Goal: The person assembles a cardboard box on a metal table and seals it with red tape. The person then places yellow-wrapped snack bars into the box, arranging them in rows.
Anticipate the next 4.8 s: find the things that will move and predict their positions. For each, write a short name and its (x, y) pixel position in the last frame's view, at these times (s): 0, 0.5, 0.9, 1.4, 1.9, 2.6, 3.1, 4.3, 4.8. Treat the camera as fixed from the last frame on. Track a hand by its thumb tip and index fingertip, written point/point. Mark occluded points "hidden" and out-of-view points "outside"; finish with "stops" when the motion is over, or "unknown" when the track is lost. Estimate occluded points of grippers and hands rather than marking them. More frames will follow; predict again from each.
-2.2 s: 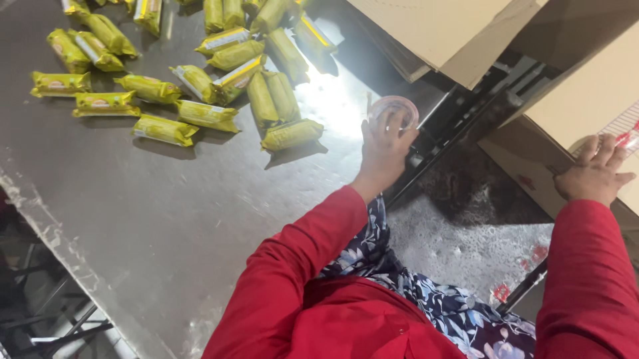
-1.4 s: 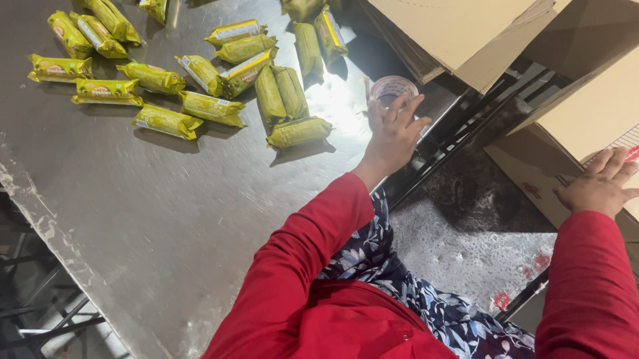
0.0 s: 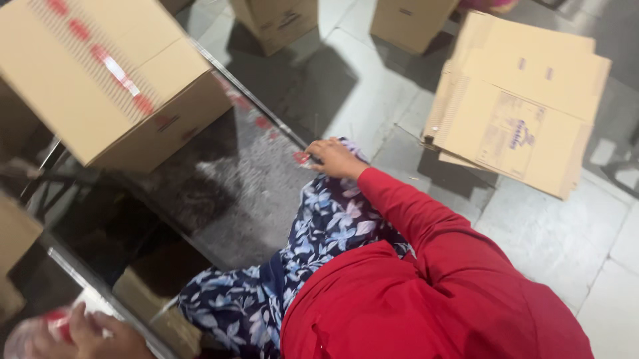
red tape roll: (42, 337) hidden hidden hidden hidden (79, 323) stops
open cardboard box: hidden hidden outside outside outside outside (393, 81) (247, 216) (208, 213)
left hand: (96, 322)/(88, 313) (253, 251)/(249, 237) (281, 216)/(274, 188) (288, 209)/(272, 168) (282, 192)/(278, 171) (298, 194)/(287, 161) (259, 216)/(268, 194) (193, 267)/(206, 244) (187, 239)/(141, 213)
right hand: (315, 167)/(308, 153) (317, 170)/(310, 161) (311, 120)/(311, 105) outside outside outside (537, 165)/(521, 161) (374, 257)/(346, 266) (328, 135)/(302, 104)

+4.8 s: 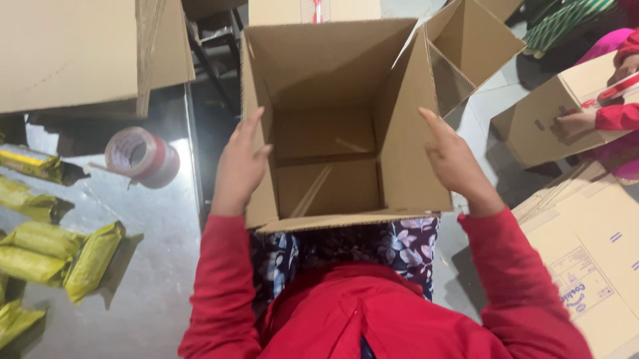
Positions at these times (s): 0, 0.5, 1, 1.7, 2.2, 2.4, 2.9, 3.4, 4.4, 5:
open cardboard box: (339, 130) (329, 128) (331, 125) (363, 130) (331, 130) (328, 125) (322, 127) (313, 149) (321, 134) (323, 131)
left hand: (271, 147)/(259, 105) (254, 146)/(253, 110) (253, 139)/(256, 108) (282, 144)/(282, 131) (258, 149)/(264, 151) (276, 160)/(254, 141) (265, 162)/(251, 134) (262, 158)/(250, 130) (295, 211)/(299, 207) (281, 178)/(245, 150)
right hand: (422, 148)/(421, 112) (417, 149)/(408, 135) (381, 143)/(405, 115) (420, 157)/(436, 136) (394, 147)/(406, 120) (393, 141)/(406, 114) (366, 172)/(350, 135) (350, 263)/(328, 244) (363, 202)/(358, 197) (375, 163)/(407, 136)

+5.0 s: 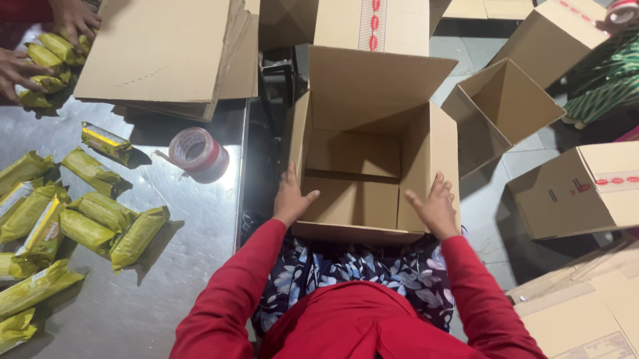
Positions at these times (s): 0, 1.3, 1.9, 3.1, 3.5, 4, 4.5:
open cardboard box: (367, 155) (370, 158) (372, 159) (375, 156) (353, 158) stops
bunch of yellow snack packs: (112, 227) (112, 227) (112, 227) (126, 218) (176, 245) (172, 277) (158, 244)
left hand: (317, 192)/(289, 161) (307, 193)/(294, 172) (311, 195)/(295, 172) (151, 209)/(141, 204) (203, 245)/(193, 230) (191, 325)/(177, 289) (180, 273)/(143, 243)
right hand: (408, 194)/(443, 173) (420, 200)/(431, 181) (421, 200)/(431, 181) (419, 190)/(438, 172) (282, 207)/(252, 190) (184, 265)/(124, 262) (166, 253)/(177, 201)

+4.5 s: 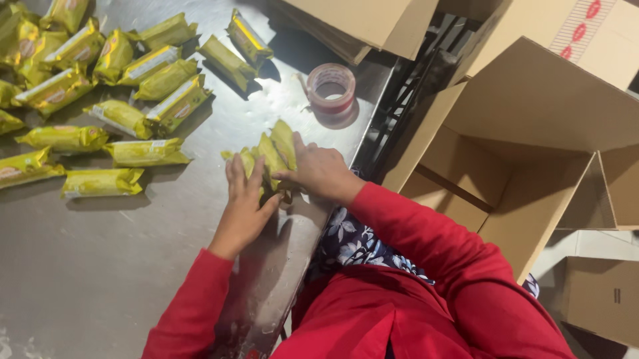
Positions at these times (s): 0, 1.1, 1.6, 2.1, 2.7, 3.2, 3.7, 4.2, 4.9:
bunch of yellow snack packs: (265, 162) (284, 140) (261, 170) (259, 178) (254, 187) (264, 181) (254, 183) (251, 182) (257, 182)
left hand: (277, 199)/(259, 156) (212, 142)/(186, 127) (245, 196)/(222, 172) (259, 204)/(234, 165) (256, 227)/(225, 167) (231, 180)/(221, 159) (255, 245)/(230, 182) (253, 237)/(222, 167) (255, 226)/(227, 161)
right hand: (274, 175)/(298, 129) (271, 187)/(259, 141) (277, 192)/(265, 153) (288, 206)/(266, 165) (297, 213)/(259, 155) (300, 209)/(264, 150) (296, 210)/(260, 152) (299, 213)/(261, 154) (304, 209)/(262, 149)

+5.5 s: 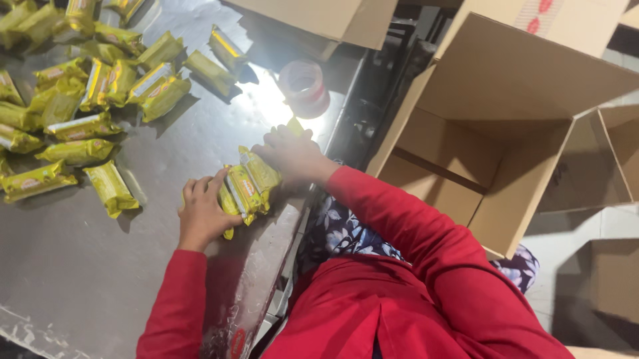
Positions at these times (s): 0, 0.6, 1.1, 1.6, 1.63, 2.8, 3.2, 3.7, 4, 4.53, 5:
open cardboard box: (474, 145) (474, 145) (474, 145) (474, 145) (469, 149) (475, 156) (470, 151) (461, 148) (462, 148) (466, 153) (466, 153)
bunch of yellow snack packs: (250, 182) (430, 128) (458, 168) (425, 193) (425, 193) (423, 198) stops
bunch of yellow snack packs: hidden hidden hidden hidden hidden (105, 86) (105, 86) (105, 86) (116, 83) (200, 130) (239, 183)
left hand: (243, 221)/(225, 171) (392, 165)/(413, 108) (420, 186)/(450, 147) (424, 207)/(426, 190) (422, 207)/(421, 195) (421, 208)/(424, 201) (185, 56)/(156, 34) (43, 61)/outside (99, 62)/(67, 60) (194, 125)/(174, 114) (236, 194)/(221, 179)
right hand: (281, 193)/(253, 151) (443, 165)/(451, 108) (456, 202)/(474, 158) (439, 202)/(437, 178) (440, 200)/(438, 178) (407, 147)/(413, 132) (381, 199)/(385, 180) (375, 199)/(379, 184) (376, 199)/(381, 184) (343, 187)/(344, 165) (300, 207)/(285, 178)

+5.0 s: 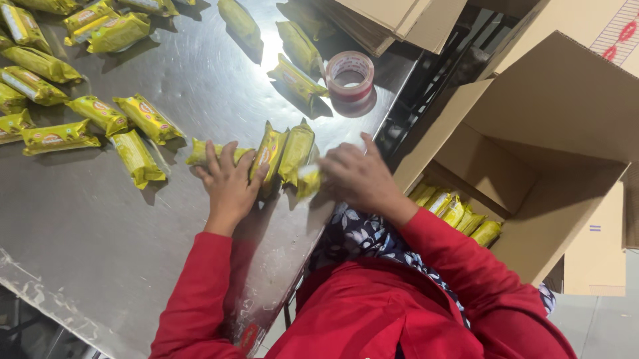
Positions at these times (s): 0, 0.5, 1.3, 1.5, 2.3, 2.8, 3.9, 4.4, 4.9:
bunch of yellow snack packs: (270, 160) (289, 159) (278, 166) (272, 166) (252, 185) (253, 186) (305, 162) (525, 154) (479, 179)
left hand: (266, 168)/(254, 151) (294, 186)/(273, 153) (178, 142)/(165, 131) (207, 180)/(194, 160) (249, 235)/(217, 170) (254, 237)/(226, 171) (297, 205)/(297, 149) (492, 169)/(551, 135) (462, 191)/(494, 155)
right hand: (327, 192)/(318, 160) (307, 162)/(310, 121) (303, 177)/(292, 145) (302, 176)/(289, 144) (296, 211)/(258, 149) (300, 212)/(256, 149) (345, 195)/(340, 141) (529, 195)/(581, 156) (477, 201)/(517, 169)

